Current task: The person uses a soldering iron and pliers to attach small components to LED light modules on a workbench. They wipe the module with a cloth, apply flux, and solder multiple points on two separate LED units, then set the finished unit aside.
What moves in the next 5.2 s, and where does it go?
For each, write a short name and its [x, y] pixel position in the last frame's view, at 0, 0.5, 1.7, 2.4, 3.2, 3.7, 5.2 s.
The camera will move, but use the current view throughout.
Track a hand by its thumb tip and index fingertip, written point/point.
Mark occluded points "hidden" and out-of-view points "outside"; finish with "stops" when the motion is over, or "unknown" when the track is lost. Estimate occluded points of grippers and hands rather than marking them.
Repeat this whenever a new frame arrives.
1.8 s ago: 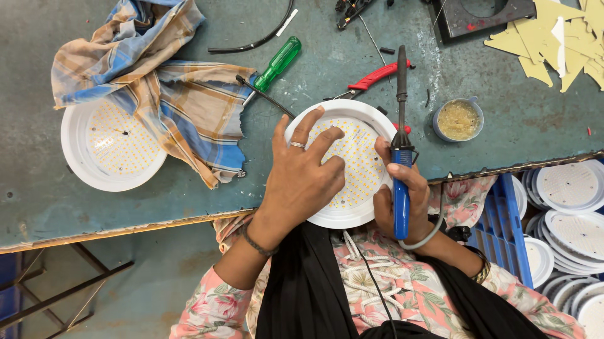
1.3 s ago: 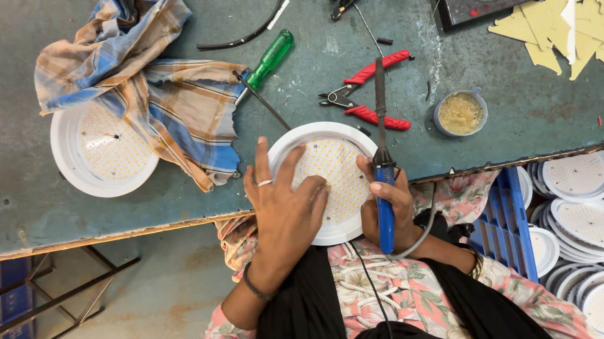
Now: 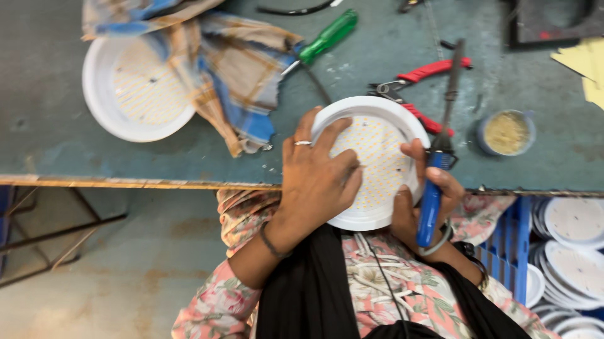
white round LED module with black cable: [366, 163] [371, 167] [357, 177] [357, 179] [340, 173] [337, 164] [326, 162]
blue-handled soldering iron: [440, 160] [436, 164] [423, 175] [437, 179] [475, 181] [471, 175] [398, 199]
left hand: [358, 171]/[349, 166] [367, 172]/[357, 170] [351, 185]/[348, 181] [351, 186]/[346, 182] [331, 182]/[329, 179] [329, 174]/[324, 170] [317, 170]/[311, 169]
right hand: [404, 186]/[427, 176] [407, 189]/[429, 179] [403, 193]/[417, 188] [401, 199]/[431, 193] [487, 223]/[504, 182] [495, 205]/[523, 175] [394, 198]/[411, 185]

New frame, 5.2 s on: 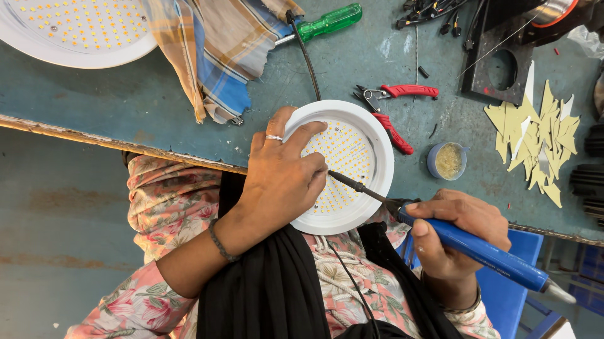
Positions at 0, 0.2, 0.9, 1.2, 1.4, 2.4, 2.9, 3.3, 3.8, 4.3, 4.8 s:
white round LED module with black cable: [332, 167] [332, 167] [329, 165] [329, 165] [329, 165] [330, 158] [329, 157] [325, 157] [327, 158] [317, 166] [340, 142]
blue-handled soldering iron: [415, 215] [415, 214] [412, 205] [412, 206] [409, 205] [416, 196] [414, 193] [442, 164] [404, 134] [422, 168] [417, 130]
left hand: [321, 173]/[314, 170] [321, 173]/[314, 170] [318, 169]/[312, 168] [317, 170]/[311, 169] [317, 169]/[311, 168] [317, 162]/[313, 160] [317, 162]/[315, 159] [313, 163]/[310, 161] [284, 166]/[256, 114] [294, 127]/[327, 92] [355, 115]/[366, 98]
right hand: [417, 214]/[424, 204] [414, 213]/[422, 202] [411, 203]/[428, 205] [409, 202]/[422, 202] [405, 198]/[414, 196] [417, 192]/[423, 186] [416, 189]/[420, 183] [456, 197]/[468, 159] [383, 165]/[394, 142] [393, 197]/[407, 182] [385, 152]/[406, 143]

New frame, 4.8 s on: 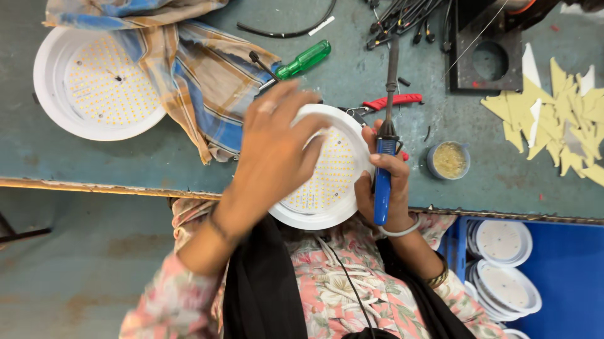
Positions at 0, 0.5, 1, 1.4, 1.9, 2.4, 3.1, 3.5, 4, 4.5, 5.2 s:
white round LED module with black cable: [313, 167] [312, 149] [309, 150] [309, 153] [300, 167] [303, 165] [306, 154] [310, 155] [311, 159] [302, 163] [297, 158]
blue-handled soldering iron: [387, 144] [382, 128] [380, 130] [378, 131] [360, 152] [362, 142] [373, 135] [377, 135] [379, 141] [498, 160] [365, 132]
small cup of yellow flux: [448, 160] [448, 160] [448, 160] [448, 160] [448, 160] [448, 160] [448, 160] [448, 160] [448, 160] [448, 160] [332, 164]
left hand: [320, 142]/[324, 127] [304, 162]/[309, 146] [313, 161]/[311, 157] [306, 155]/[306, 149] [301, 169]/[296, 159] [298, 172]/[300, 166] [307, 159]/[304, 156] [303, 160]/[304, 157] [306, 164]/[304, 159] [301, 165]/[300, 159] [290, 165]/[290, 160]
right hand: [365, 169]/[375, 158] [362, 156]/[374, 139] [359, 157]/[372, 138] [360, 160]/[369, 143] [347, 174]/[356, 156] [351, 170]/[358, 151] [357, 162]/[369, 146] [359, 162]/[372, 147] [357, 165]/[372, 151] [414, 181]/[479, 162] [326, 187]/[346, 146]

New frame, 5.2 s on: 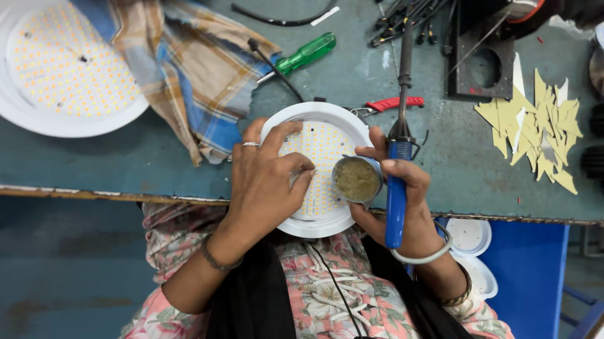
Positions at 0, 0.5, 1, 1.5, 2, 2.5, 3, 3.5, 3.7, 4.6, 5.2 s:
white round LED module with black cable: [316, 169] [303, 164] [304, 164] [303, 162] [312, 168] [327, 171] [331, 171] [325, 170] [323, 169] [310, 166] [310, 169]
blue-handled soldering iron: [399, 149] [363, 134] [356, 137] [353, 136] [426, 141] [556, 166] [545, 162] [495, 198] [450, 217] [398, 195] [382, 199]
small cup of yellow flux: [358, 179] [327, 167] [322, 170] [320, 168] [372, 169] [482, 167] [483, 169] [476, 169] stops
left hand: [308, 177]/[308, 172] [299, 171]/[295, 167] [298, 172]/[295, 167] [298, 170]/[294, 167] [306, 176]/[301, 174] [318, 177]/[315, 175] [323, 177]/[321, 176] [318, 177]/[315, 175] [314, 175]/[308, 174] [301, 170]/[296, 169] [300, 173]/[294, 175]
right hand: [348, 202]/[385, 165] [328, 193]/[346, 153] [325, 196]/[336, 156] [323, 194]/[334, 155] [362, 194]/[410, 162] [459, 182]/[536, 181] [467, 171]/[529, 167] [513, 232]/[527, 198] [470, 224]/[489, 210] [396, 187]/[403, 185] [371, 193]/[373, 185]

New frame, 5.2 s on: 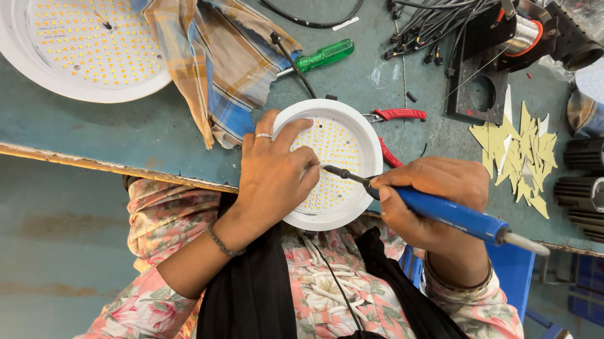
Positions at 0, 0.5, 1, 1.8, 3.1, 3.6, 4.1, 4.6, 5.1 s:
white round LED module with black cable: [322, 165] [319, 163] [319, 163] [347, 168] [330, 160] [320, 154] [321, 155] [344, 166] outside
blue-handled soldering iron: [394, 193] [397, 186] [408, 184] [496, 152] [449, 187] [403, 175] [432, 177] [442, 169] [452, 165]
left hand: [312, 168]/[306, 169] [311, 166]/[306, 165] [312, 165]/[307, 164] [318, 171]/[315, 165] [318, 167]/[313, 162] [310, 160]/[304, 158] [313, 159]/[307, 158] [309, 130]/[304, 107] outside
right hand: [384, 187]/[386, 180] [384, 176]/[388, 170] [404, 175]/[405, 169] [502, 141]/[496, 139] [464, 172]/[468, 165] [404, 165]/[403, 160] [449, 171]/[461, 168] [435, 200]/[453, 174] [446, 190]/[458, 169]

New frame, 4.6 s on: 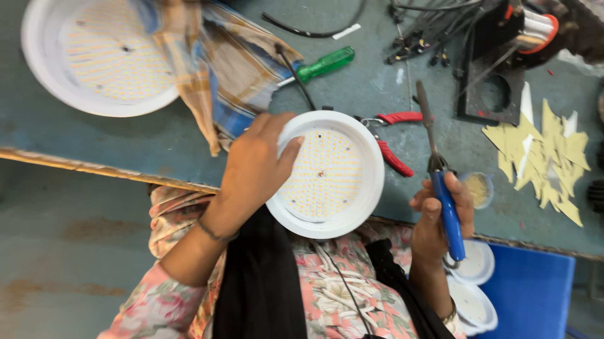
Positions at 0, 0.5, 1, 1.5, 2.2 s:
white round LED module with black cable: [323, 174] outside hidden hidden hidden
white round LED module with black cable: [111, 51] [111, 51] [111, 51] outside [307, 157]
blue-handled soldering iron: [439, 174] [453, 170] [454, 169] [445, 171] [396, 166]
left hand: [297, 139]/[292, 116] outside outside outside [202, 110]/[180, 82]
right hand: [431, 207]/[451, 179] [447, 196]/[461, 174] [446, 194]/[459, 175] [438, 192]/[447, 178] [381, 190]/[394, 172]

